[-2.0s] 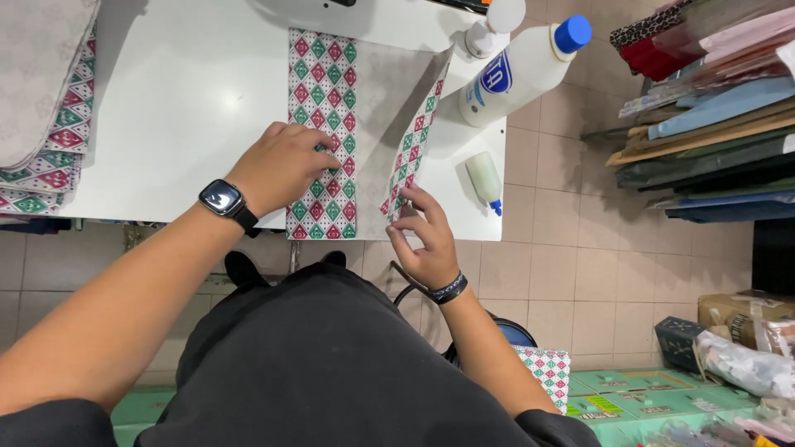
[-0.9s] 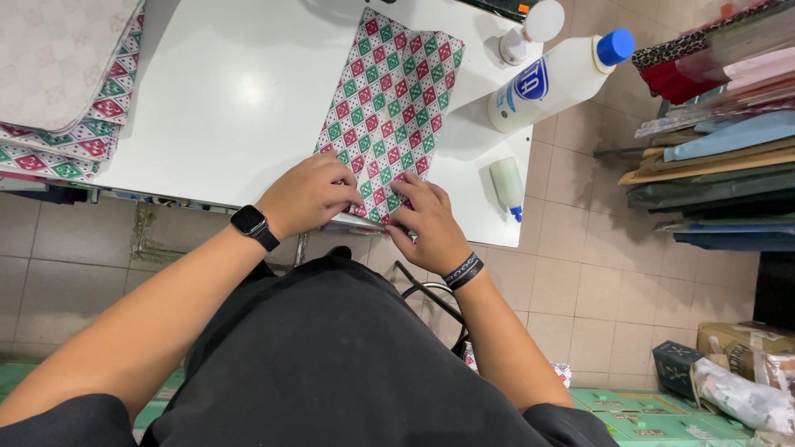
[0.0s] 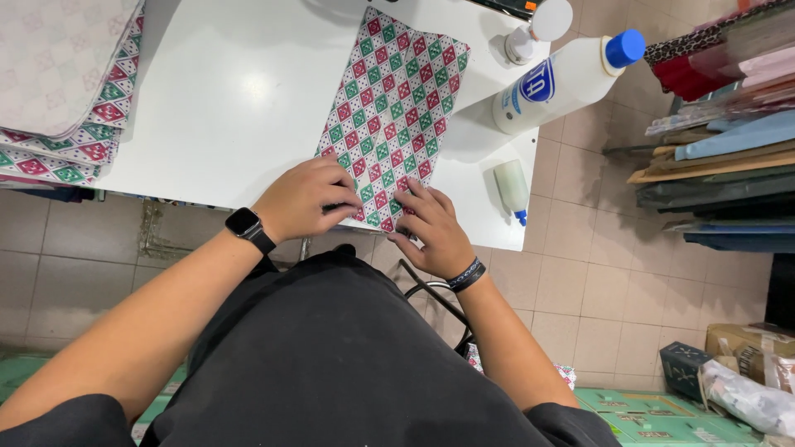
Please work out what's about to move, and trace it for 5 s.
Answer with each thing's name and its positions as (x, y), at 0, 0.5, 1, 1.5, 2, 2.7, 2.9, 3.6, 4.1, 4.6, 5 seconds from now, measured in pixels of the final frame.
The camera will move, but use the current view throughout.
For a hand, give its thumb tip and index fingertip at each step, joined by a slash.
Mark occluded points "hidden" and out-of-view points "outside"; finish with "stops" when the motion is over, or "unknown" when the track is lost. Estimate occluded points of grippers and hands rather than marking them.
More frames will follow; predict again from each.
folded diamond-patterned paper sheet: (388, 124) (388, 122) (386, 122) (378, 121) (372, 116) (373, 118) (374, 118) (373, 116) (355, 120) (355, 145) (355, 145)
left hand: (359, 208)/(358, 205) (357, 208)/(357, 203) (358, 211)/(355, 205) (364, 215)/(364, 209) (368, 212)/(394, 222) (369, 217)/(394, 223) (368, 219)/(395, 223) (383, 232)/(405, 219) (328, 208)/(321, 204) (319, 172)/(319, 129) (312, 185)/(291, 127)
right hand: (386, 236)/(400, 229) (395, 239)/(384, 222) (402, 240)/(391, 224) (408, 243)/(402, 226) (414, 236)/(407, 222) (437, 167)/(429, 144) (443, 141)/(435, 111) (458, 77)/(448, 37) (412, 140)/(410, 112) (319, 202)/(330, 150) (365, 204)/(407, 152)

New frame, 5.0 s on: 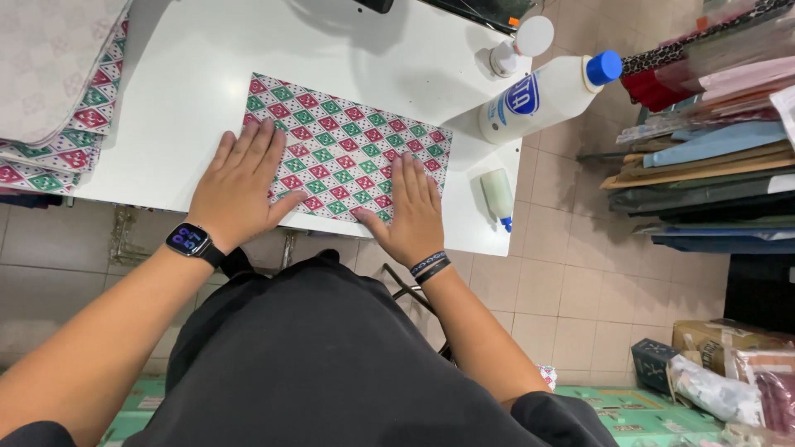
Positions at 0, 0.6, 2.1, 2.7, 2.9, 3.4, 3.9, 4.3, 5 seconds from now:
folded diamond-patterned paper sheet: (345, 155) (342, 159) (422, 330) (495, 403) (488, 396) hidden hidden hidden hidden
stack of diamond-patterned paper bags: (547, 377) (547, 377) (547, 377) (547, 377) (547, 377) outside outside (588, 443) (599, 428)
left hand: (302, 195)/(281, 137) (279, 202)/(262, 132) (228, 215)/(163, 224) (284, 219)/(240, 242) (295, 208)/(257, 224) (315, 229)/(270, 245) (308, 231)/(259, 244) (296, 219)/(265, 233) (501, 373)/(497, 337)
right hand: (355, 214)/(396, 162) (393, 199)/(451, 177) (404, 387)/(398, 398) (480, 439)/(478, 437) (471, 430)/(467, 428) (480, 430)/(471, 428) (492, 409)/(476, 427) (481, 397)/(472, 414) (489, 392)/(475, 409)

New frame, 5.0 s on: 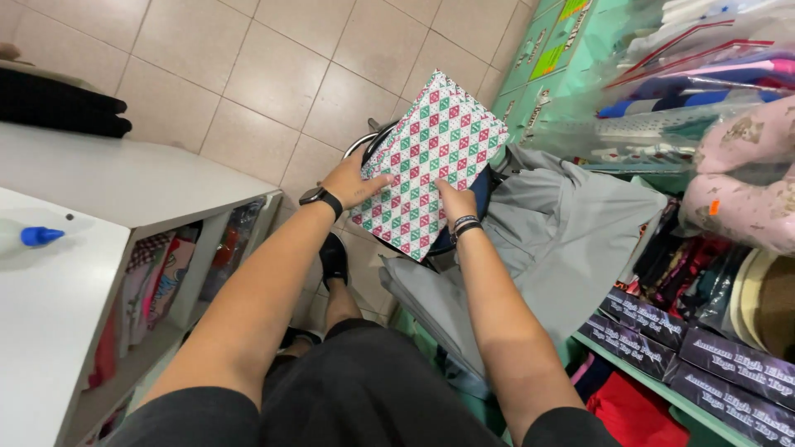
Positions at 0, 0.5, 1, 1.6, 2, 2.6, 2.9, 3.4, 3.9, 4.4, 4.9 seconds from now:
stack of diamond-patterned paper bags: (429, 165) (403, 182) (351, 157) outside outside outside outside outside outside outside outside
left hand: (398, 175)/(366, 146) (388, 220)/(377, 200) (331, 296)/(323, 268) outside outside outside outside outside outside outside outside
right hand: (429, 181)/(452, 192) (412, 177)/(429, 192) (410, 157)/(416, 150) outside outside outside outside outside outside outside outside

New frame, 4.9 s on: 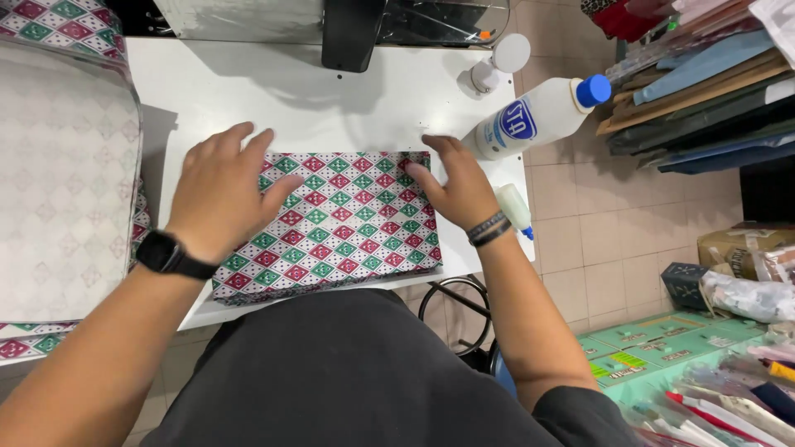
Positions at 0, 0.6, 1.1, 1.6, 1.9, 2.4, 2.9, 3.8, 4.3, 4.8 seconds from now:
stack of diamond-patterned paper bags: (329, 223) (327, 224) (328, 220) (340, 235) (338, 249) (330, 253) (323, 252) (331, 257) (318, 228) (317, 223)
left hand: (298, 179)/(268, 135) (303, 176)/(282, 165) (314, 170)/(296, 149) (333, 190)/(317, 167) (339, 207)/(323, 184) (321, 208)/(309, 192) (171, 221)/(183, 176) (215, 283)/(208, 251) (184, 289)/(188, 201) (158, 293)/(178, 207)
right hand: (410, 166)/(423, 138) (365, 163)/(382, 161) (428, 176)/(451, 163) (458, 250)/(439, 284) (453, 249)/(418, 273) (407, 216)/(407, 217) (435, 231)/(440, 211) (494, 262)/(448, 229) (486, 261)/(449, 195) (500, 239)/(451, 194)

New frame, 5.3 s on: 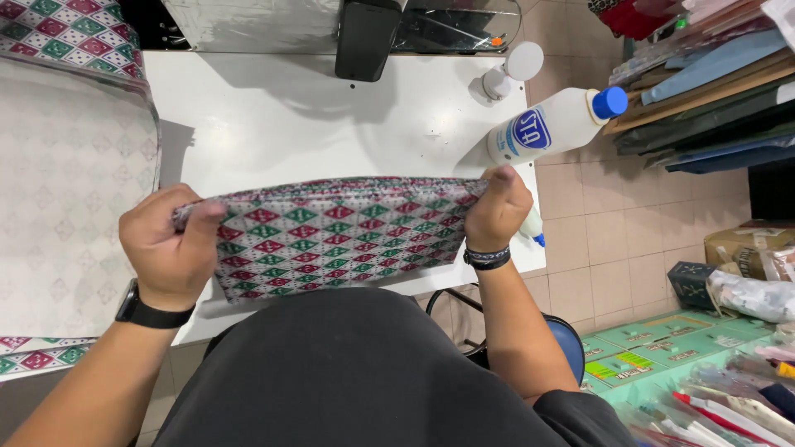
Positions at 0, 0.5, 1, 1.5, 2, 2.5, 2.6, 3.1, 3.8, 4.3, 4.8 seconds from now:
left hand: (218, 199)/(199, 238) (248, 156)/(240, 195) (263, 174)/(228, 147) (351, 260)/(319, 177) (348, 256)/(319, 173) (342, 243)/(283, 170) (335, 241)/(272, 169) (327, 240)/(261, 173) (385, 291)/(379, 211) (383, 292)/(378, 211) (345, 299)/(332, 220)
right hand: (509, 174)/(481, 183) (441, 138)/(435, 165) (431, 160)/(442, 155) (382, 226)/(406, 164) (381, 234)/(404, 166) (393, 224)/(423, 163) (394, 218)/(427, 160) (397, 217)/(429, 162) (364, 250)/(382, 191) (360, 253)/(376, 192) (374, 257)/(379, 196)

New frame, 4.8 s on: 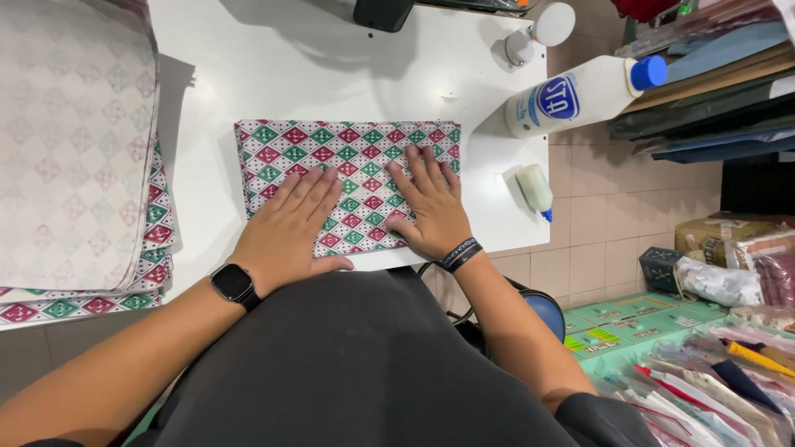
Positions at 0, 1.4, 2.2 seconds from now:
stack of diamond-patterned paper bags: (350, 189) (351, 198) (391, 232)
left hand: (350, 267)/(341, 184) (267, 177)/(228, 141) (311, 226)/(288, 176)
right hand: (381, 225)/(389, 163) (470, 175)/(463, 177) (471, 254)/(457, 260)

